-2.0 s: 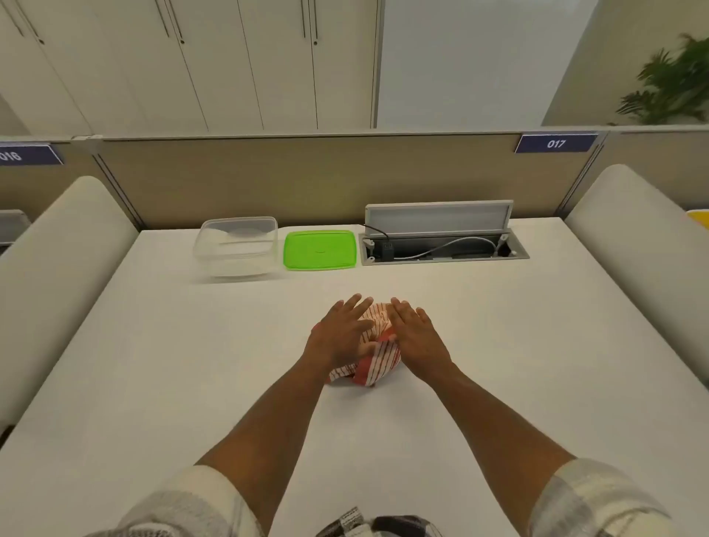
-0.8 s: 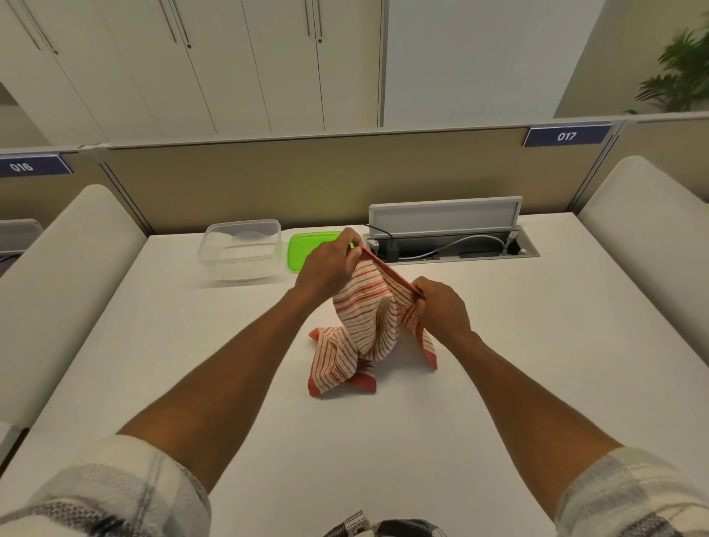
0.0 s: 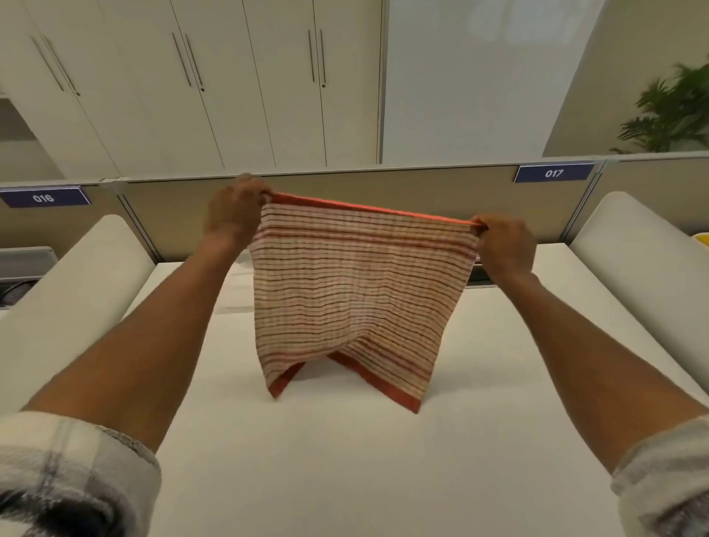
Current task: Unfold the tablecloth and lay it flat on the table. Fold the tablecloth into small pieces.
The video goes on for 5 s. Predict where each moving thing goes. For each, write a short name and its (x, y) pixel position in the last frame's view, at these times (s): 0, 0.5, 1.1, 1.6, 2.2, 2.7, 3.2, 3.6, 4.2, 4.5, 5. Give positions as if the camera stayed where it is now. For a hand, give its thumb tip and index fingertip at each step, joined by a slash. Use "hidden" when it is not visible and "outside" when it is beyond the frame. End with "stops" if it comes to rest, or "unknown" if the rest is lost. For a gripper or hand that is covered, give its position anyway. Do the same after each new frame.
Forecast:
red and white striped cloth: (354, 293) (370, 248) (359, 372) (354, 360) (355, 362) (358, 364) (352, 359) (346, 356) (375, 347) (394, 353) (405, 358)
left hand: (264, 189)/(267, 193) (233, 208)/(230, 204) (254, 350)/(258, 340) (266, 317)/(268, 313) (276, 316)/(270, 314) (287, 328)/(279, 323) (276, 324)/(271, 322) (270, 313)/(265, 310) (348, 283)/(343, 277) (400, 291)/(397, 286) (429, 312)/(428, 306)
right hand: (477, 225)/(473, 229) (535, 209)/(523, 199) (477, 375)/(482, 373) (441, 316)/(449, 322) (437, 319)/(447, 309) (283, 378)/(291, 360) (264, 388)/(263, 374) (261, 375)/(263, 363) (359, 347)/(360, 347) (415, 363)/(415, 366) (449, 385)/(443, 393)

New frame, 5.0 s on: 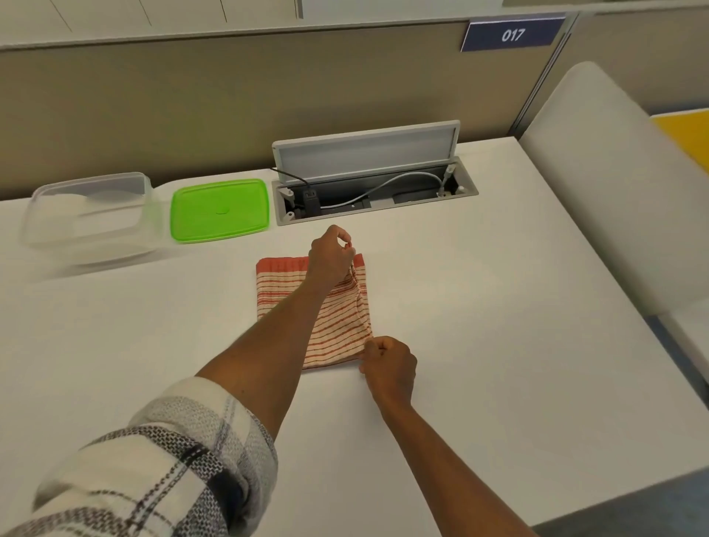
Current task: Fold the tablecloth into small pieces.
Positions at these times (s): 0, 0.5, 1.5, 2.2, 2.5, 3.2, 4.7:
red and white striped cloth: (321, 311) (318, 312) (312, 314) (310, 309) (306, 301) (308, 287) (316, 283)
left hand: (351, 247)/(348, 240) (362, 266)/(359, 271) (272, 377)/(273, 343) (258, 345)/(261, 342) (248, 322)/(251, 325) (253, 265)/(256, 274) (274, 257)/(273, 245)
right hand: (374, 339)/(367, 348) (375, 346)/(376, 375) (360, 372)/(354, 347) (369, 361)/(359, 348) (359, 332)/(355, 326) (357, 260)/(352, 261) (345, 250)/(351, 245)

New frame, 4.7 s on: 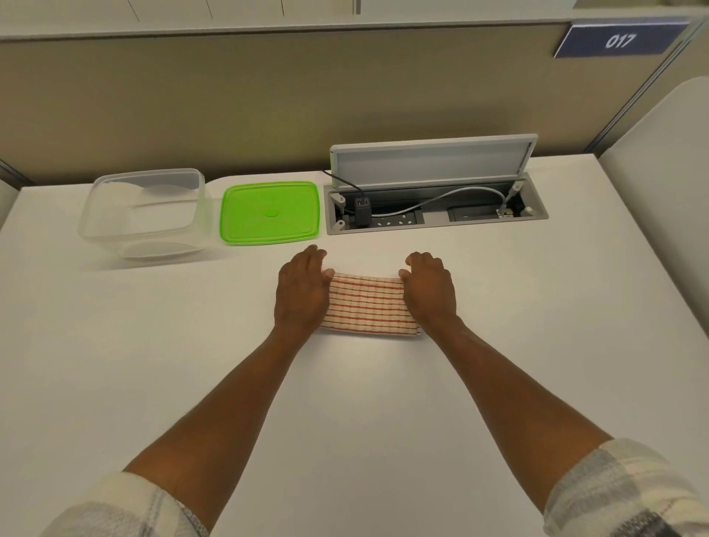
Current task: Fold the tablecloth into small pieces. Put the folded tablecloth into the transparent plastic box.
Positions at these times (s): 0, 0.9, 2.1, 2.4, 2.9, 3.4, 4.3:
red and white striped cloth: (366, 304) (363, 305) (358, 309) (356, 319) (331, 335) (253, 325) (111, 206)
left hand: (326, 273)/(325, 259) (360, 318)/(358, 285) (317, 302)/(302, 298) (311, 312)/(306, 313) (281, 327)/(278, 325) (194, 319)/(194, 310) (55, 191)/(58, 193)
right hand: (400, 272)/(406, 266) (372, 315)/(381, 282) (396, 319)/(421, 303) (394, 330)/(420, 312) (373, 335)/(381, 327) (301, 318)/(307, 310) (169, 203)/(181, 203)

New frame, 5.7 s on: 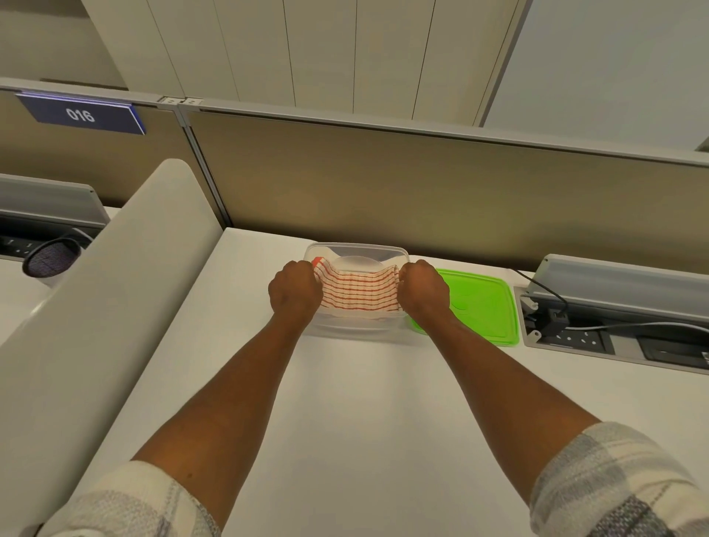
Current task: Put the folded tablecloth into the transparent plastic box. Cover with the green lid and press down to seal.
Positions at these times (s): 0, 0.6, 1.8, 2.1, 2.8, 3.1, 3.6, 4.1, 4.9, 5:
green plastic lid: (468, 306) (461, 304) (495, 321) (509, 326) (444, 291) (393, 278) (354, 275) stops
left hand: (319, 278)/(306, 273) (431, 349)/(451, 332) (440, 337)/(453, 332) (452, 327)/(453, 306) (391, 315)/(377, 280) (341, 290)/(322, 260) (311, 281)/(293, 262) stops
right hand: (410, 283)/(406, 278) (470, 323)/(471, 306) (568, 360)/(549, 339) (576, 342)/(573, 339) (511, 304)/(525, 285) (445, 291)/(455, 264) (396, 281)/(409, 262) (397, 281)/(409, 262) (401, 281)/(413, 254) (401, 282)/(413, 255)

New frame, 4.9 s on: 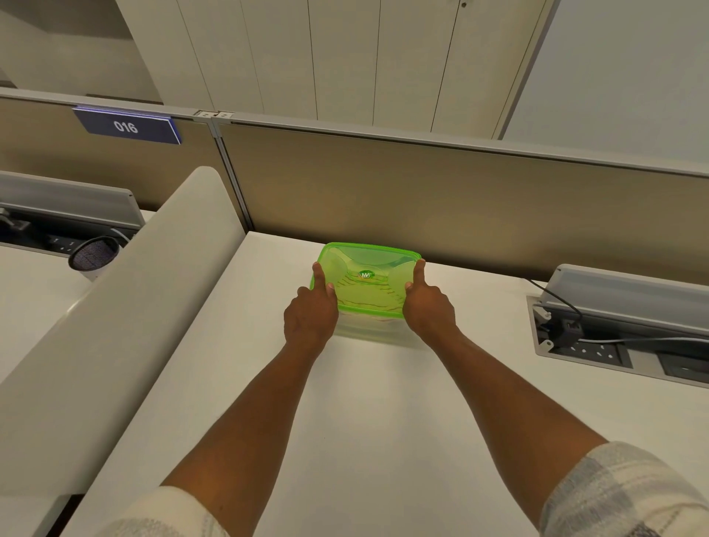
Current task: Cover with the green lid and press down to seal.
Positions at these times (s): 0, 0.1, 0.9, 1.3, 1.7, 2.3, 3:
left hand: (328, 283)/(313, 262) (328, 284)/(313, 262) (326, 284)/(312, 261) (321, 284)/(313, 261) (322, 284)/(313, 260) (359, 276)/(350, 249) (360, 277)/(350, 249)
right hand: (412, 286)/(424, 260) (413, 286)/(425, 260) (413, 286)/(423, 262) (411, 285)/(422, 263) (406, 282)/(424, 262) (375, 278)/(393, 255) (377, 279)/(393, 255)

